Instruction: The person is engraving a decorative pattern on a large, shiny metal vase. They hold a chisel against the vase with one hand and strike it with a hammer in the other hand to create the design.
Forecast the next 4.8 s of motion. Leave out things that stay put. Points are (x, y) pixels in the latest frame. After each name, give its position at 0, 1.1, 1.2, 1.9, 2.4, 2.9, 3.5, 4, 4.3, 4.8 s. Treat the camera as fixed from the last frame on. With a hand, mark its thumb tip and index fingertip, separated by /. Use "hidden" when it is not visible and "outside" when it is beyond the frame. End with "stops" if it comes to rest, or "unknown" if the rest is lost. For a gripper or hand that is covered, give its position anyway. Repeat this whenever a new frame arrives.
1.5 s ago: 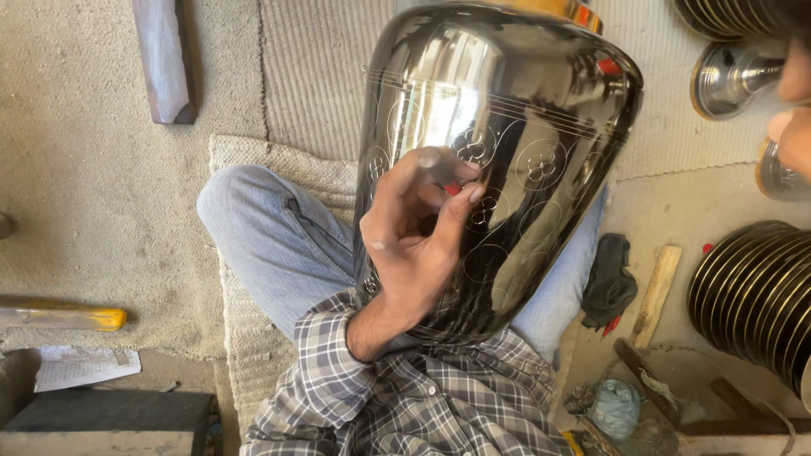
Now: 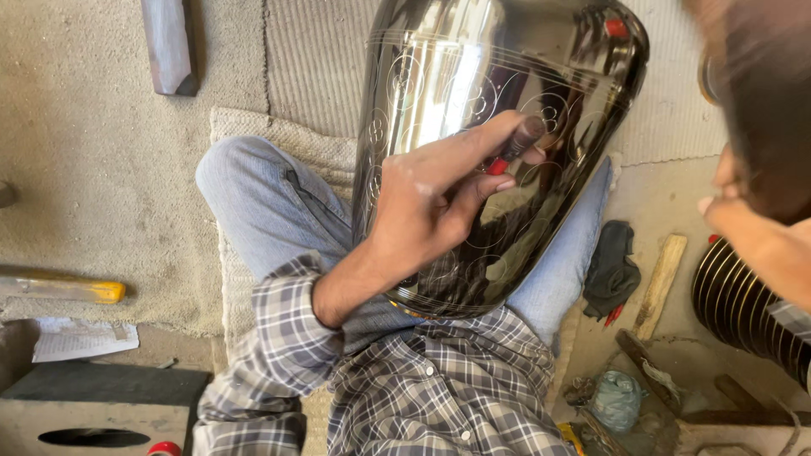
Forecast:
red-banded metal chisel: (512, 148) (407, 154) (440, 154) (547, 198) (541, 201) (466, 171) (544, 192) (551, 213) (547, 207) (483, 174)
dark wooden mallet stick: (773, 108) (621, 115) (713, 164) (709, 257) (680, 224) (606, 135) (695, 181) (709, 236) (701, 205) (608, 138)
left hand: (508, 172)/(521, 118) (447, 165)/(403, 130) (469, 167)/(438, 121) (525, 208)/(589, 179) (512, 200)/(571, 185) (476, 184)/(453, 140) (519, 199)/(568, 175) (525, 217)/(591, 202) (512, 210)/(571, 189) (484, 193)/(482, 148)
right hand: (700, 179)/(733, 127) (683, 183)/(685, 111) (636, 210)/(675, 180) (625, 293)/(727, 272) (651, 265)/(708, 241) (717, 188)/(688, 115) (669, 255)/(718, 196) (634, 270)/(730, 250) (638, 256)/(734, 211) (692, 207)/(671, 126)

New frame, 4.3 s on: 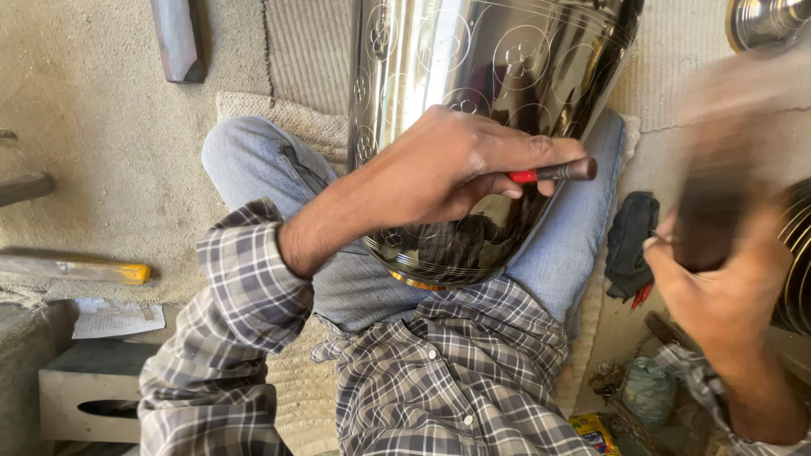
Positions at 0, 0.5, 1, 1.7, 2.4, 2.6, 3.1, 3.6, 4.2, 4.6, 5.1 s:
red-banded metal chisel: (545, 174) (474, 138) (453, 140) (508, 141) (558, 203) (555, 223) (570, 196) (570, 194) (531, 135) (472, 140) (441, 152)
dark wooden mallet stick: (722, 171) (613, 98) (595, 85) (680, 84) (682, 240) (664, 262) (662, 258) (725, 258) (767, 110) (723, 53) (597, 69)
large shiny engraved metal vase: (483, 104) (483, 108) (487, 113) (487, 112) (488, 111) (489, 110) (494, 109) (496, 108) (496, 110) (497, 111) (499, 124)
left hand: (509, 180)/(570, 149) (477, 161)/(469, 106) (480, 158)/(445, 114) (503, 166)/(503, 116) (524, 205)/(597, 188) (518, 234)/(598, 217) (533, 203)/(618, 186) (536, 200)/(615, 183) (515, 149)/(542, 105) (481, 158)/(468, 104) (474, 159)/(427, 129)
right hand: (654, 234)/(760, 172) (711, 172)/(682, 76) (741, 146)/(663, 77) (742, 169)/(695, 98) (631, 276)/(726, 244) (606, 285)/(700, 273) (609, 289)/(708, 283) (642, 274)/(753, 259) (705, 199)/(724, 131) (749, 143)/(712, 69) (759, 148)/(701, 82)

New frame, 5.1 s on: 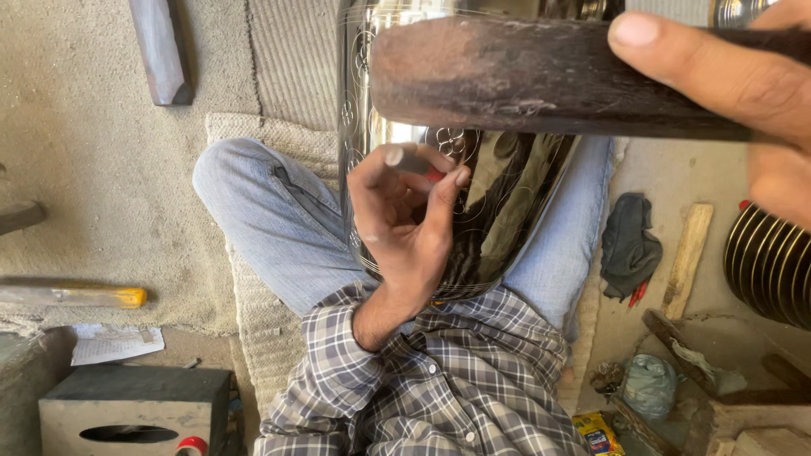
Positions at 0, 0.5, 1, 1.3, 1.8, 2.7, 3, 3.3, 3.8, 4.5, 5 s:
red-banded metal chisel: (419, 167) (427, 169) (474, 157) (529, 163) (569, 217) (488, 179) (519, 177) (545, 190) (566, 220) (578, 240) (574, 239)
dark wooden mallet stick: (564, 76) (541, 88) (621, 118) (721, 128) (737, 234) (797, 152) (767, 132) (659, 178) (745, 247) (685, 283) (639, 273)
large shiny engraved metal vase: (473, 137) (476, 155) (476, 142) (482, 133) (493, 149) (497, 151) (494, 152) (493, 152) (488, 150) stops
left hand: (453, 171)/(404, 147) (455, 175)/(411, 151) (485, 170)/(474, 121) (519, 179)/(547, 138) (524, 218)/(604, 197) (504, 198)/(482, 145) (515, 196)/(521, 152) (532, 206)/(564, 163) (537, 223)/(597, 205) (538, 249)/(620, 236) (534, 239)/(617, 235)
right hand: (723, 142)/(661, 84) (706, 135)/(604, 88) (728, 158)/(672, 99) (703, 221)/(713, 162) (644, 269)/(703, 246) (728, 211)/(754, 194) (761, 226)/(728, 162) (711, 248)/(722, 203) (658, 282)/(749, 244) (602, 307)/(711, 298) (602, 306)/(691, 294)

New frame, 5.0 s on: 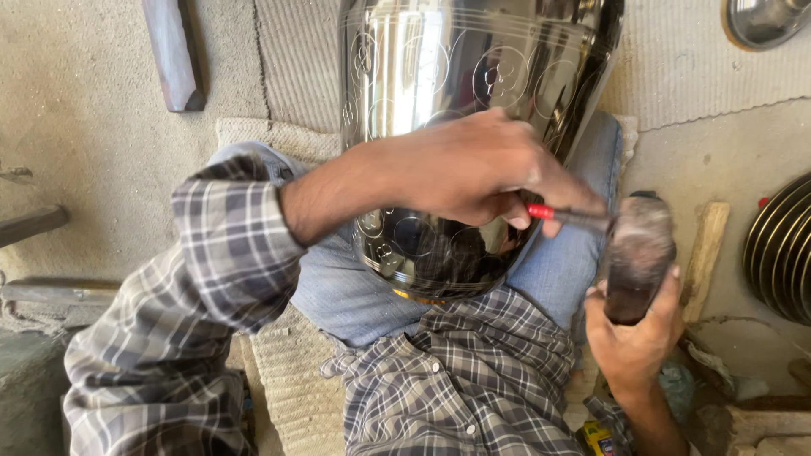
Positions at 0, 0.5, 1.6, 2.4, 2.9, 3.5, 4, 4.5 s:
red-banded metal chisel: (560, 215) (544, 215) (508, 164) (414, 178) (352, 179) (457, 167) (462, 169) (495, 180)
dark wooden mallet stick: (639, 257) (726, 318) (743, 141) (522, 104) (709, 142) (758, 156) (754, 93) (654, 156)
large shiny engraved metal vase: (473, 123) (469, 123) (456, 126) (459, 161) (458, 141) (468, 144) stops
left hand: (521, 218)/(602, 210) (509, 225)/(586, 202) (487, 177)/(525, 134) (442, 183)/(408, 162) (385, 180)/(336, 157) (477, 199)/(455, 134) (477, 199)/(455, 138) (489, 201)/(501, 150)
right hand: (602, 293)/(690, 276) (645, 288)/(780, 308) (685, 212)/(702, 173) (655, 136)/(562, 97) (616, 202)/(666, 161) (640, 253)/(726, 202) (724, 215)/(715, 176) (714, 228)/(742, 176)

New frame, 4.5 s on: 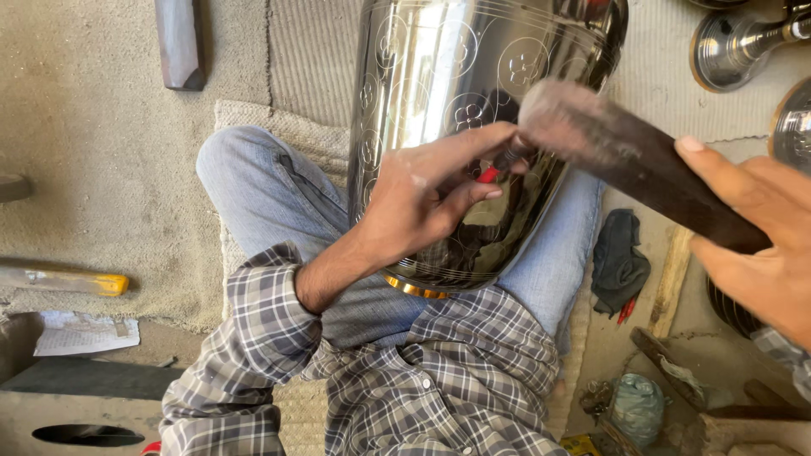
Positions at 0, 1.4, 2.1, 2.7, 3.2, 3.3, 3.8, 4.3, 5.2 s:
red-banded metal chisel: (502, 162) (497, 166) (475, 216) (414, 187) (405, 197) (392, 191) (464, 219) (471, 230) (393, 199)
dark wooden mallet stick: (640, 162) (689, 262) (732, 282) (586, 125) (495, 147) (509, 103) (583, 213) (691, 213) (469, 118)
large shiny engraved metal vase: (478, 123) (470, 122) (463, 136) (451, 140) (450, 138) (449, 149) (450, 142) (450, 143) (453, 161)
left hand: (491, 186)/(512, 129) (487, 187)/(529, 149) (460, 230)/(501, 202) (432, 204)/(416, 157) (422, 207)/(391, 165) (421, 205)/(390, 166) (460, 227)/(478, 197) (459, 238)/(492, 215) (416, 212)/(389, 169)
right hand: (692, 231)/(719, 181) (600, 282)/(696, 266) (657, 283)/(712, 262) (643, 206)/(617, 115) (620, 165)/(516, 112) (633, 162)/(536, 103) (651, 254)/(651, 196) (626, 262)/(640, 209) (610, 171)/(496, 116)

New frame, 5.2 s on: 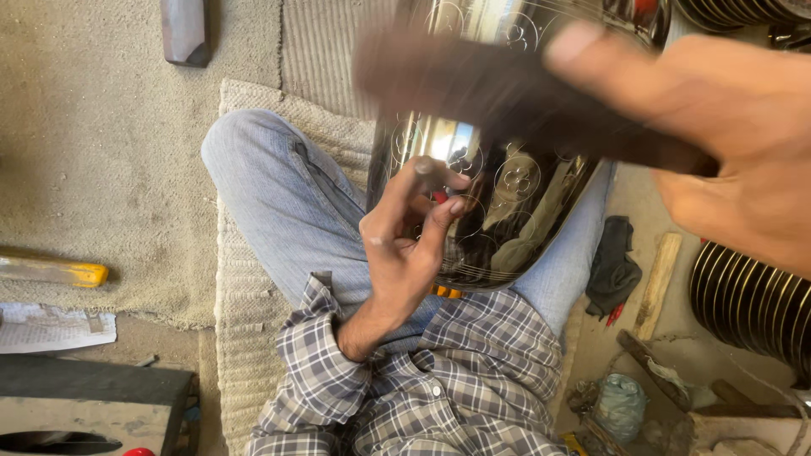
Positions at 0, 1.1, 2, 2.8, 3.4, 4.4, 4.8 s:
red-banded metal chisel: (433, 185) (462, 179) (521, 219) (541, 252) (544, 236) (470, 159) (441, 172)
dark wooden mallet stick: (526, 99) (604, 97) (755, 288) (624, 274) (748, 347) (591, 90) (531, 78)
large shiny engraved metal vase: (504, 146) (506, 125) (511, 122) (517, 126) (520, 112) (516, 114) (510, 133)
left hand: (456, 200)/(433, 151) (479, 196)/(469, 151) (501, 226)/(540, 197) (515, 246)/(572, 251) (514, 238)/(585, 237) (475, 175)/(474, 122) (464, 183)/(441, 145)
right hand: (673, 161)/(564, 95) (696, 150)/(639, 70) (683, 282)/(702, 287) (609, 313)/(662, 285) (666, 306)/(722, 290) (683, 151)/(631, 79) (690, 111)/(567, 53)

